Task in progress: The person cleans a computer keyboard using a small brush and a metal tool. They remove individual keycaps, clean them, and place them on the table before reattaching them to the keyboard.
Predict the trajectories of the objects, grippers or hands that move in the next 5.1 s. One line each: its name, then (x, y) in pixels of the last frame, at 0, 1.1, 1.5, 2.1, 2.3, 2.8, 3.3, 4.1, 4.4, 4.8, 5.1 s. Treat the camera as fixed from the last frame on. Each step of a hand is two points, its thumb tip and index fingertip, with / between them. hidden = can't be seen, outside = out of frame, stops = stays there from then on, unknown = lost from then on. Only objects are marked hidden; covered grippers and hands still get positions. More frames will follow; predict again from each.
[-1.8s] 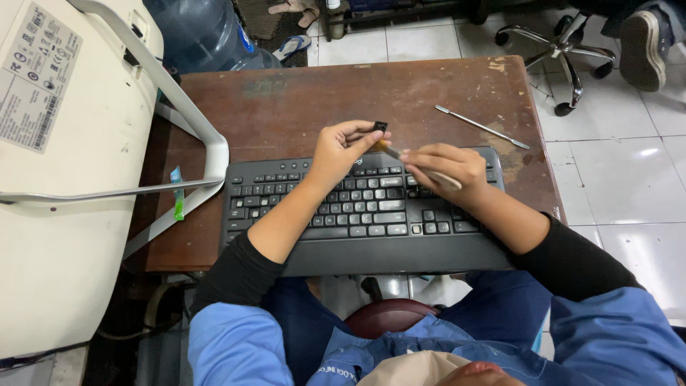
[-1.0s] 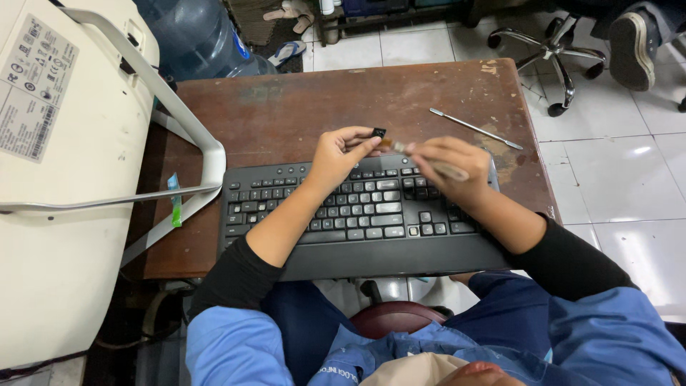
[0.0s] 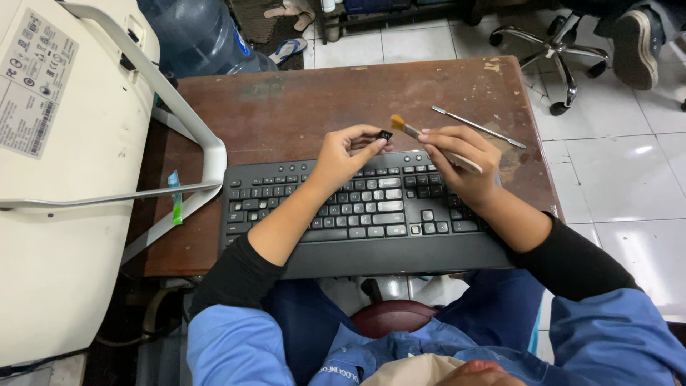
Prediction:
small wooden-handled brush: (435, 144) (424, 156) (437, 179) (449, 180) (451, 203) (438, 228) (449, 239) (452, 245) (453, 253) (415, 136) (409, 133)
black square keycap: (385, 135) (392, 151) (402, 167) (417, 176) (415, 195) (413, 219) (416, 228) stops
left hand: (387, 141)/(390, 131) (394, 156)/(395, 141) (403, 172)/(405, 161) (409, 182)/(412, 167) (413, 197)/(413, 184) (410, 222)/(415, 202) (409, 257)/(405, 216) (415, 263)/(414, 228) (415, 264)/(412, 229) (406, 232)/(410, 219) (394, 167)/(395, 161)
right hand: (422, 143)/(419, 140) (418, 147)/(402, 138) (409, 175)/(410, 163) (428, 181)/(424, 167) (424, 195)/(421, 187) (416, 226)/(415, 209) (420, 231)/(420, 220) (422, 238)/(423, 237) (422, 257)/(419, 240) (404, 141)/(396, 113) (440, 120)/(447, 112)

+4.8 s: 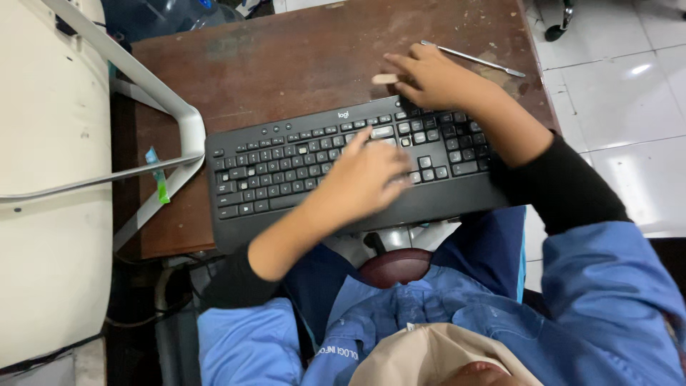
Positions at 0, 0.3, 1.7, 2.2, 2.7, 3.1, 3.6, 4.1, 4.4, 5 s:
thin metal pry tool: (474, 59) (474, 62) (451, 85) (441, 76) (453, 77) (466, 69) (444, 76) (434, 96) stops
small black keycap: hidden hidden hidden (370, 92) (373, 54) stops
left hand: (407, 185)/(410, 171) (388, 117)/(388, 110) (382, 129)/(379, 122) (374, 101)/(377, 84) (380, 60)/(373, 53) (379, 59)/(374, 52) (373, 88)/(378, 78) (369, 129)/(368, 122) (370, 128)/(372, 116) (372, 119)/(370, 113)
right hand: (396, 88)/(385, 56) (434, 60)/(440, 50) (406, 118)/(404, 109) (396, 99)/(402, 80) (408, 77)/(415, 73) (417, 68)/(427, 66) (395, 110)/(398, 104) (390, 113)/(392, 101) (391, 122)/(398, 105) (391, 108)/(392, 106)

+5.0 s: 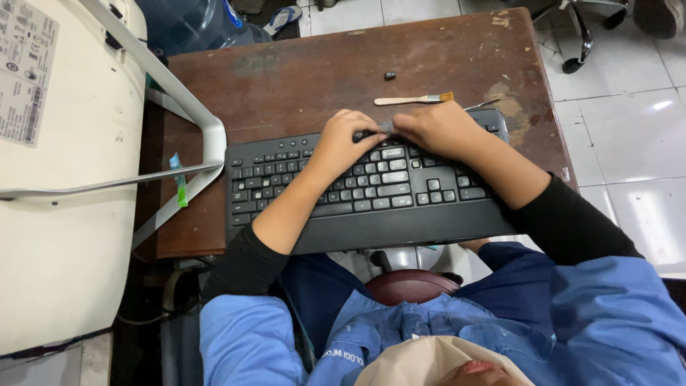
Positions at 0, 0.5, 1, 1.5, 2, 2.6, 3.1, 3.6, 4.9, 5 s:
thin metal pry tool: (443, 118) (464, 108) (561, 93) (467, 106) (435, 129) (435, 128) (433, 124) (455, 103) (421, 131) (429, 120)
small black keycap: hidden (364, 81) (377, 80) stops
left hand: (382, 138)/(381, 133) (369, 85)/(366, 80) (381, 87)/(379, 77) (380, 141)/(382, 125) (369, 149)/(368, 143) (368, 151)/(368, 145) (368, 146)/(368, 140) (364, 95)/(360, 88) (358, 146)/(358, 136) (352, 125)/(352, 114)
right hand: (402, 129)/(403, 127) (423, 112)/(432, 124) (487, 95)/(502, 101) (430, 122)/(423, 111) (395, 139)/(392, 131) (392, 143)/(391, 140) (384, 134)/(392, 136) (416, 95)/(410, 93) (373, 139)/(375, 139) (388, 121)/(391, 123)

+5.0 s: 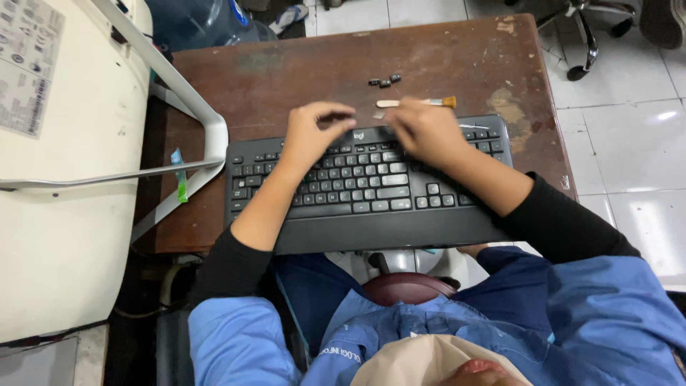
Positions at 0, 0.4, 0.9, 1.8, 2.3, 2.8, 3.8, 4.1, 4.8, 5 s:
thin metal pry tool: (432, 121) (448, 108) (417, 128) (397, 138) (432, 101) (429, 103) (389, 127) (390, 135) (417, 106) (417, 108)
small black keycap: (353, 116) (360, 86) stops
small black keycap: hidden hidden hidden hidden (341, 109) (348, 88) stops
left hand: (354, 124)/(355, 114) (366, 94)/(364, 84) (344, 157)/(345, 144) (345, 154)/(345, 147) (340, 111)/(342, 108) (350, 85)/(350, 83) (329, 156)/(329, 148) (332, 155)/(328, 147) (336, 101)/(337, 95) (337, 92)/(338, 86)
right hand: (390, 121)/(393, 123) (407, 99)/(402, 98) (374, 143)/(371, 136) (359, 148)/(360, 145) (390, 90)/(383, 86) (387, 98)/(379, 95) (351, 146)/(353, 145) (347, 144)/(353, 146) (377, 97)/(372, 98) (376, 99)/(373, 100)

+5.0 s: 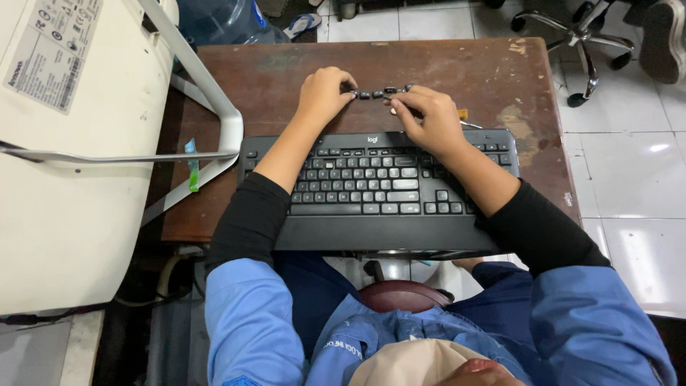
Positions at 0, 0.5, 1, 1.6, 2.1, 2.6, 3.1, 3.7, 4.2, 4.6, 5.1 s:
thin metal pry tool: (433, 114) (430, 117) (390, 131) (400, 122) (420, 104) (417, 106) (415, 108) (382, 135) (379, 129) (418, 104) (414, 107)
small black keycap: hidden hidden hidden (321, 119) (328, 106) (315, 99) (345, 96) stops
left hand: (353, 95)/(354, 90) (347, 110)/(350, 78) (331, 158)/(333, 149) (323, 128)/(325, 114) (329, 111)/(330, 103) (313, 106)/(310, 97) (346, 102)/(347, 93) (322, 156)/(328, 144) (323, 150)/(321, 140) (326, 107)/(326, 97) (339, 103)/(331, 67)
right hand: (395, 102)/(391, 104) (389, 113)/(387, 112) (351, 147)/(352, 146) (357, 124)/(357, 125) (377, 98)/(374, 97) (376, 101)/(371, 100) (377, 105)/(372, 105) (344, 149)/(342, 144) (346, 134)/(346, 134) (378, 94)/(373, 92) (374, 103)/(368, 99)

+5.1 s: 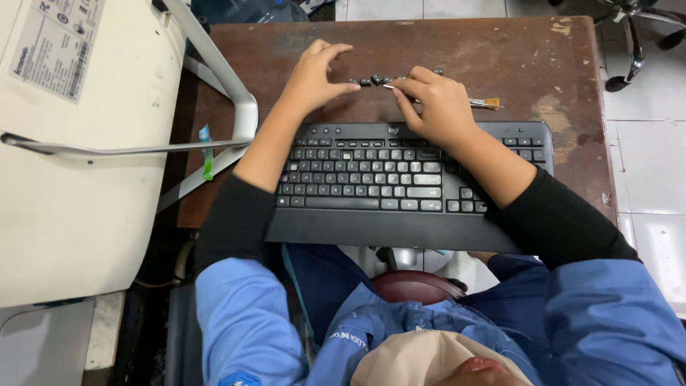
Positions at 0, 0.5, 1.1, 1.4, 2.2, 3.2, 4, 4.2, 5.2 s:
thin metal pry tool: (442, 96) (385, 124) (383, 128) (393, 107) (417, 81) (358, 127) (375, 120) (395, 98) (409, 98)
small black keycap: hidden hidden hidden (309, 113) (337, 81) stops
left hand: (359, 90)/(352, 49) (323, 145)/(326, 142) (326, 146)/(324, 142) (312, 119)/(312, 111) (339, 76)/(335, 59) (311, 144)/(312, 140) (310, 147)/(309, 143) (307, 137)/(311, 131) (298, 163)/(301, 137)
right hand: (398, 91)/(391, 87) (349, 135)/(349, 136) (347, 139)/(346, 137) (362, 110)/(350, 102) (375, 82)/(369, 74) (327, 133)/(332, 135) (328, 124)/(331, 125) (353, 91)/(345, 85) (357, 107)/(362, 106)

